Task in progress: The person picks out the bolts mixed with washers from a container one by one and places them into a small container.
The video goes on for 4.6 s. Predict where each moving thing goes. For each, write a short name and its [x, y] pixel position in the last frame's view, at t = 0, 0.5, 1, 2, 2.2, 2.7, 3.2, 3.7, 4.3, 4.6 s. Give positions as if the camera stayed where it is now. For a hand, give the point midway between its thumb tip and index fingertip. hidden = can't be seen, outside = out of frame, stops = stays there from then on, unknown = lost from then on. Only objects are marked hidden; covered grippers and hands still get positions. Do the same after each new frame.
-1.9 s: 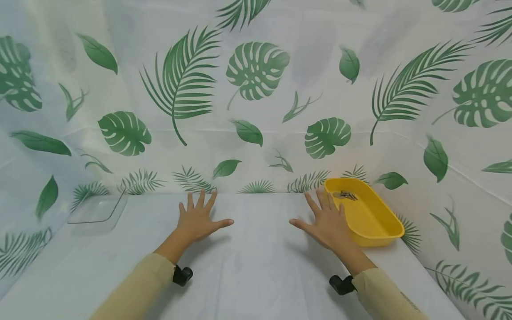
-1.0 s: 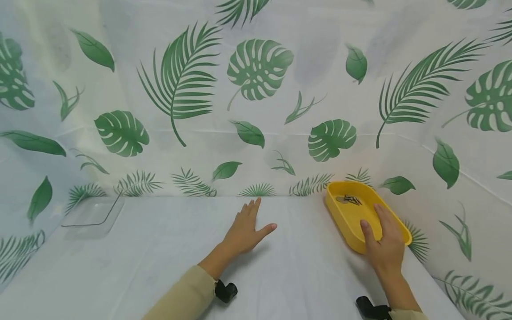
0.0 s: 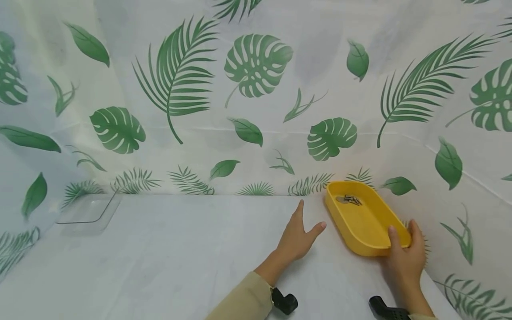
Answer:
yellow plastic tub: [367, 218] [367, 218] [366, 219] [361, 220] [357, 220] [350, 222] [341, 221] [330, 220] [314, 221] [303, 221]
left hand: [320, 210] [347, 219] [359, 221] [350, 223] [347, 223] [337, 224] [326, 223] [315, 222] [296, 221] [286, 221]
right hand: [412, 223] [413, 227] [411, 228] [404, 226] [405, 227] [397, 226] [385, 225] [373, 224] [354, 224] [343, 224]

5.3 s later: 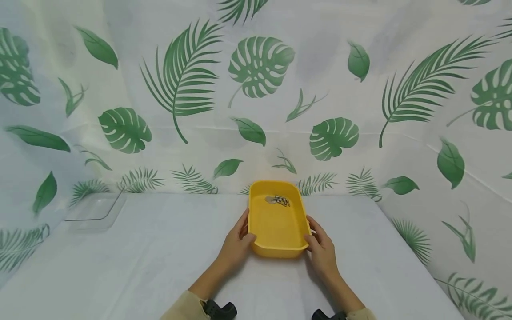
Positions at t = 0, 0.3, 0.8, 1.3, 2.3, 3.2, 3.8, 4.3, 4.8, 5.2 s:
yellow plastic tub: [278, 219] [267, 219] [247, 218] stops
left hand: [260, 220] [248, 220] [227, 220] [224, 220] [220, 215] [246, 184] [254, 194] [255, 197] [261, 197] [259, 201]
right hand: [315, 223] [302, 223] [281, 220] [278, 215] stops

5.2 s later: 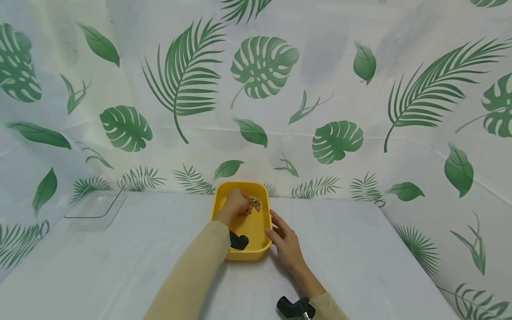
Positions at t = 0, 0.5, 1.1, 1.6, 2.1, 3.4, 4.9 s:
left hand: [260, 204] [267, 208] [269, 206] [271, 202] [271, 201] [272, 200] [248, 193]

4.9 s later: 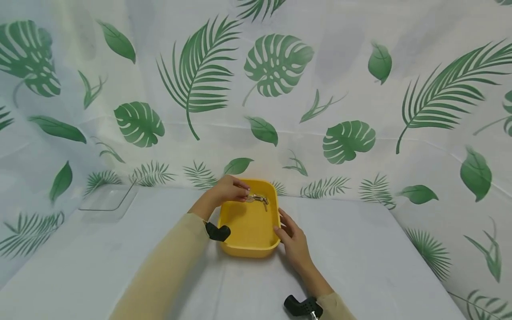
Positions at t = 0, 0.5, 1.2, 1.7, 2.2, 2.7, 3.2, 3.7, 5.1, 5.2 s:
small clear container: [108, 201] [108, 201] [108, 201] [108, 201] [108, 201] [108, 201] [119, 203] [128, 205] [156, 214] [159, 213]
small metal bolt: hidden [221, 184] [172, 176] [150, 174] [130, 181] hidden hidden hidden hidden hidden
left hand: [257, 191] [229, 182] [181, 178] [160, 175] [139, 183] [135, 193] [139, 195] [150, 199] [178, 208] [180, 209]

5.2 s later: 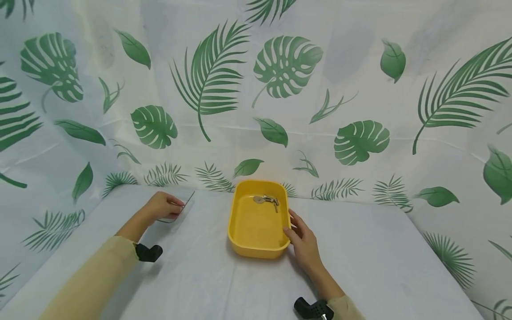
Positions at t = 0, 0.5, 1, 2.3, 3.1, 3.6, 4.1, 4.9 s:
left hand: [191, 209] [195, 203] [197, 204] [195, 192] [223, 177] [254, 184] [272, 189] [281, 199]

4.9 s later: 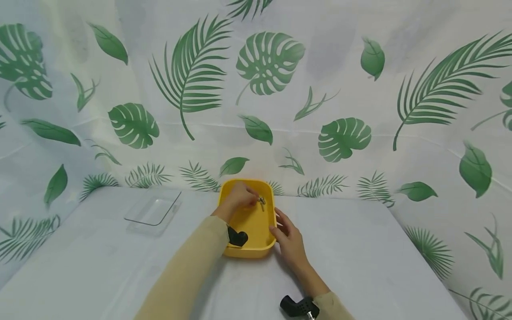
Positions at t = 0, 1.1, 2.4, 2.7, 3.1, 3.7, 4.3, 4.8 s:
small metal bolt: hidden hidden hidden hidden [258, 189] [248, 188] [232, 188] [218, 186]
left hand: [267, 198] [274, 205] [276, 205] [274, 202] [272, 196] [265, 193] [249, 192] [235, 189]

